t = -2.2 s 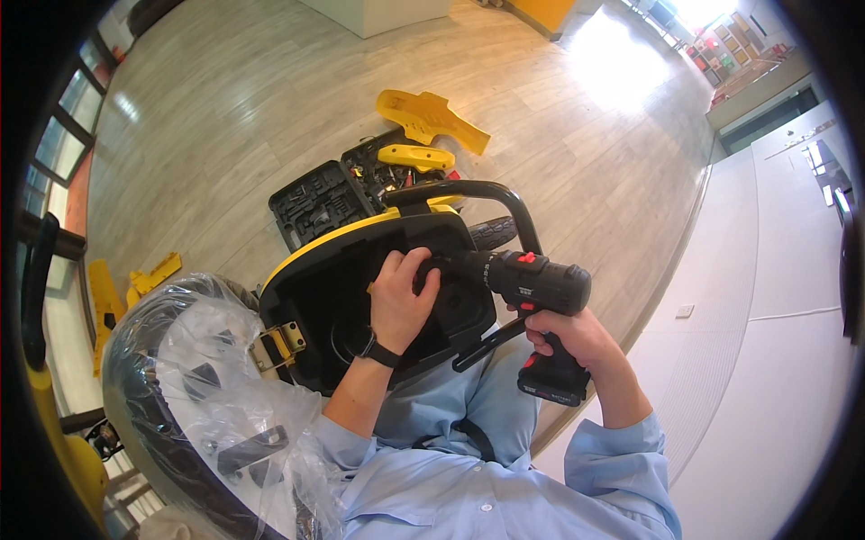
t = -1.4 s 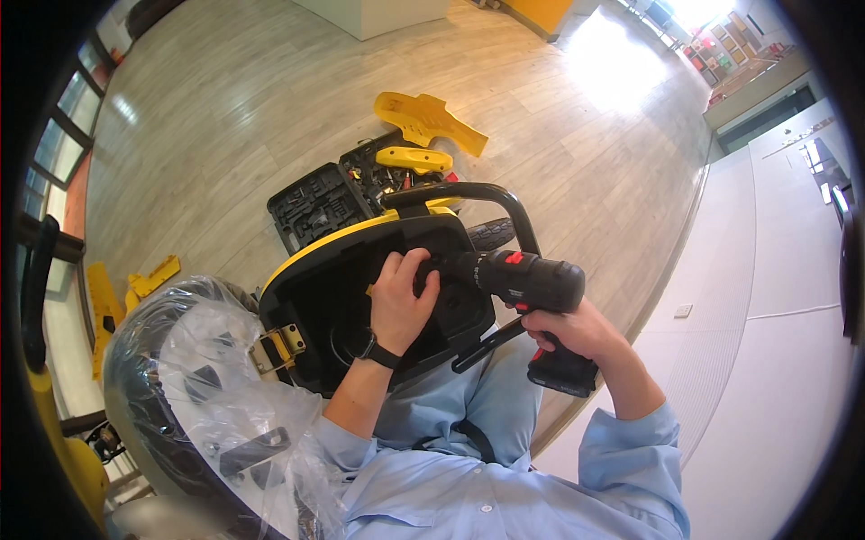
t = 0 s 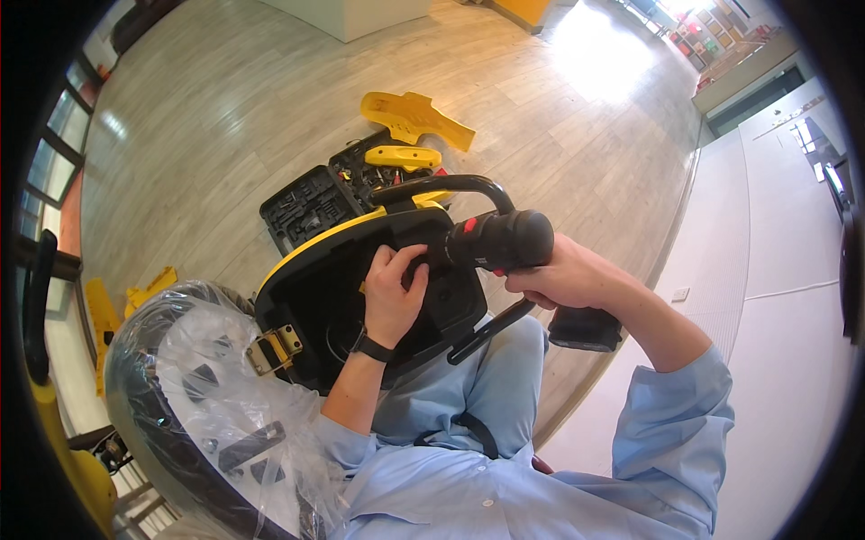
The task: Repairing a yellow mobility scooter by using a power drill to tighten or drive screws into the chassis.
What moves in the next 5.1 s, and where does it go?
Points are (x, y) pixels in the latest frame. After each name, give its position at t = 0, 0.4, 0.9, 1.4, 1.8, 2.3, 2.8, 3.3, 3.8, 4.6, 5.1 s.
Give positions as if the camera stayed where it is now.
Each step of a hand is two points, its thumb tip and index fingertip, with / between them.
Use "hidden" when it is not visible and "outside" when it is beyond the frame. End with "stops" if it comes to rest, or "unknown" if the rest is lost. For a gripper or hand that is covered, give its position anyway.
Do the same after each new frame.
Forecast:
black and red cordless drill: (510, 246) (508, 248) (511, 249) (516, 256) (518, 253) (518, 254) (500, 246) (501, 244) (502, 238) (493, 236) (479, 249)
left hand: (423, 269)/(423, 250) (422, 269)/(416, 251) (423, 268)/(420, 252) (423, 269)/(413, 251) (422, 269)/(414, 252) (421, 268)/(413, 252) (428, 272)/(405, 260) (429, 273)/(407, 266) (429, 273)/(405, 263) (429, 271)/(403, 268) (397, 253)/(380, 251)
right hand: (505, 284)/(506, 276) (506, 286)/(505, 281) (507, 286)/(505, 279) (513, 295)/(512, 289) (511, 291)/(508, 286) (514, 292)/(512, 287) (498, 287)/(497, 274) (500, 283)/(498, 273) (497, 276)/(498, 271) (499, 277)/(503, 272) (510, 266)/(504, 245)

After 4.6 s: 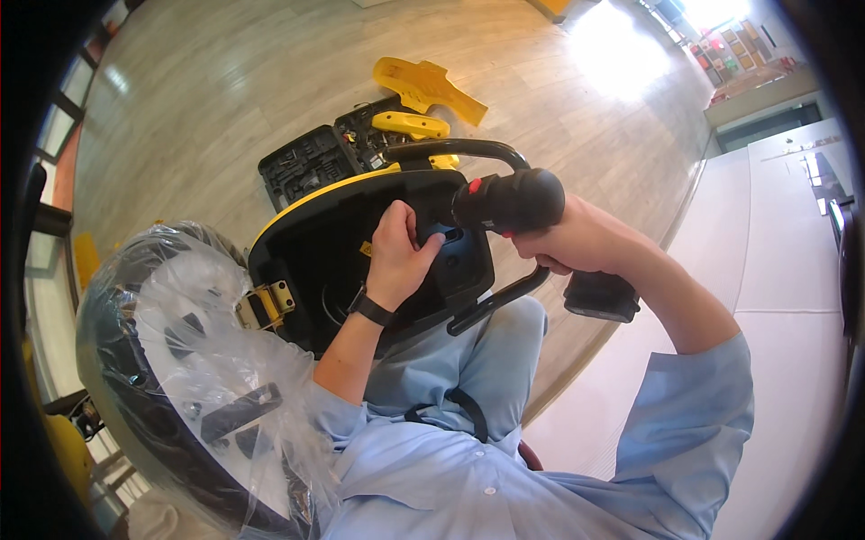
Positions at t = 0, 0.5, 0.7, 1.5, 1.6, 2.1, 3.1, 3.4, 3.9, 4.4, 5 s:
black and red cordless drill: (516, 205) (500, 216) (500, 189) (500, 182) (505, 180) (502, 185) (491, 207) (504, 185) (580, 225) (584, 330) (549, 330)
left hand: (438, 236)/(412, 230) (409, 213)/(392, 208) (385, 187)/(364, 171) (383, 188)/(363, 178) (383, 187)/(363, 178) (386, 189)/(364, 178) (385, 189)/(363, 178) (386, 189)/(364, 178) (387, 187)/(366, 170) (430, 248)/(425, 248) (431, 263)/(436, 260)
right hand: (519, 247)/(521, 243) (530, 238)/(525, 216) (534, 218)/(527, 198) (532, 213)/(522, 192) (533, 213)/(524, 191) (532, 215)/(523, 193) (521, 213)/(514, 193) (530, 207)/(520, 189) (606, 259)/(599, 228) (580, 355)/(565, 333) (546, 348)/(534, 331)

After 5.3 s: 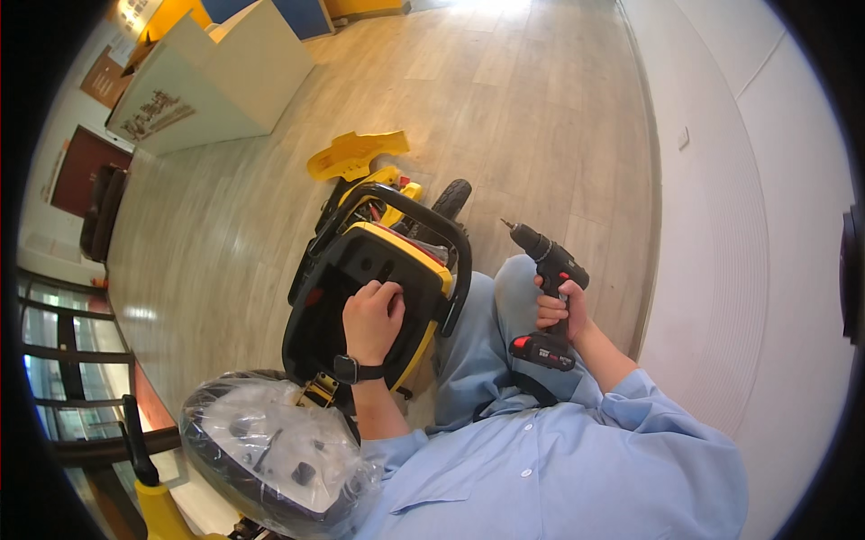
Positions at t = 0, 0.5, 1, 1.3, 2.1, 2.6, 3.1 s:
black and red cordless drill: (554, 270) (553, 270) (571, 266) (574, 282) (504, 278) (489, 281) (484, 275)
small dark screw: hidden hidden (370, 305) (378, 293) (404, 280) (406, 287) hidden
left hand: (399, 297)/(399, 294) (400, 291)/(398, 285) (362, 303)/(363, 289) (372, 298)/(375, 287) (405, 284)/(399, 276) (407, 290)/(398, 285) (414, 296)/(403, 288)
right hand: (563, 287)/(541, 281) (562, 286)/(539, 282) (587, 294)/(556, 287) (586, 330)/(549, 312) (509, 316)/(503, 304) (496, 320)/(489, 306) (494, 312)/(490, 301)

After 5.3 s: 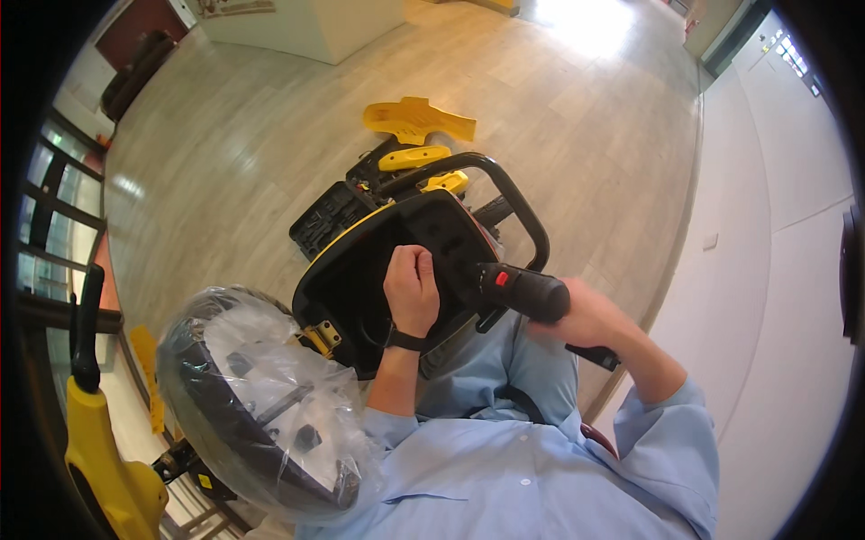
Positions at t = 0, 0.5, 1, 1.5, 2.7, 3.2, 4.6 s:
black and red cordless drill: (524, 293) (527, 291) (545, 288) (543, 301) (560, 306) (578, 330) (563, 348)
left hand: (426, 252)/(425, 255) (454, 275)/(457, 254) (457, 277)/(457, 260) (454, 278)/(448, 260) (461, 272)/(458, 266) (469, 264)/(466, 260) (458, 277)/(466, 286)
right hand: (532, 324)/(530, 302) (528, 325)/(528, 305) (541, 322)/(538, 312) (537, 335)/(534, 316) (553, 340)/(538, 324) (567, 365)/(554, 341) (555, 378)/(551, 350)

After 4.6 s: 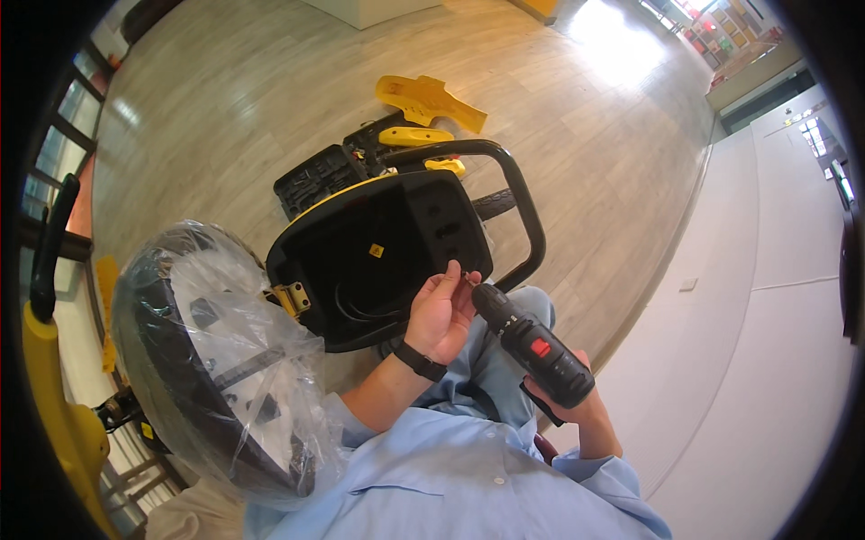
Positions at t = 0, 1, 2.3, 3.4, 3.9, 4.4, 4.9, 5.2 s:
black and red cordless drill: (539, 355) (542, 298) (540, 279) (541, 286) (540, 289) (535, 289) (523, 252) (517, 246)
left hand: (446, 263)/(452, 274) (429, 267)/(452, 258) (413, 270)/(432, 265) (443, 285)/(434, 256) (442, 285)/(435, 257) unknown
right hand: (525, 384)/(527, 354) (535, 339)/(538, 319) (540, 318)/(534, 303) (535, 326)/(531, 309) (536, 330)/(532, 313) (533, 326)/(531, 306) (533, 287)/(529, 270) (531, 283)/(521, 269)

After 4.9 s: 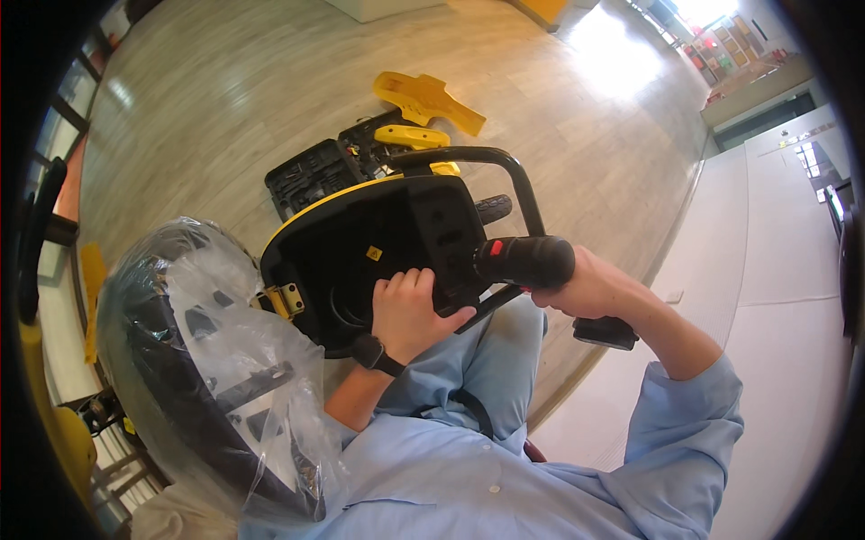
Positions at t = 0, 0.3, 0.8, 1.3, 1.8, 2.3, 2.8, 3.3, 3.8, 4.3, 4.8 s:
black and red cordless drill: (528, 263) (524, 258) (523, 257) (519, 256) (516, 255) (516, 254) (516, 250) (513, 251) (500, 294) (522, 271) (605, 321)
left hand: (459, 306)/(430, 287) (460, 316)/(430, 301) (459, 312)/(430, 303) (458, 311)/(431, 302) (458, 312)/(431, 303) (459, 311)/(432, 302) (459, 312)/(432, 302) (458, 312)/(431, 303) (457, 310)/(431, 303) (458, 310)/(431, 301) (407, 348)/(403, 340)
right hand: (538, 299)/(532, 281) (537, 296)/(526, 280) (539, 295)/(529, 279) (535, 292)/(524, 275) (531, 290)/(522, 275) (531, 291)/(520, 274) (534, 289)/(523, 272) (531, 286)/(525, 269) (543, 293)/(533, 282) (573, 266)/(557, 254) (601, 370)/(571, 337)

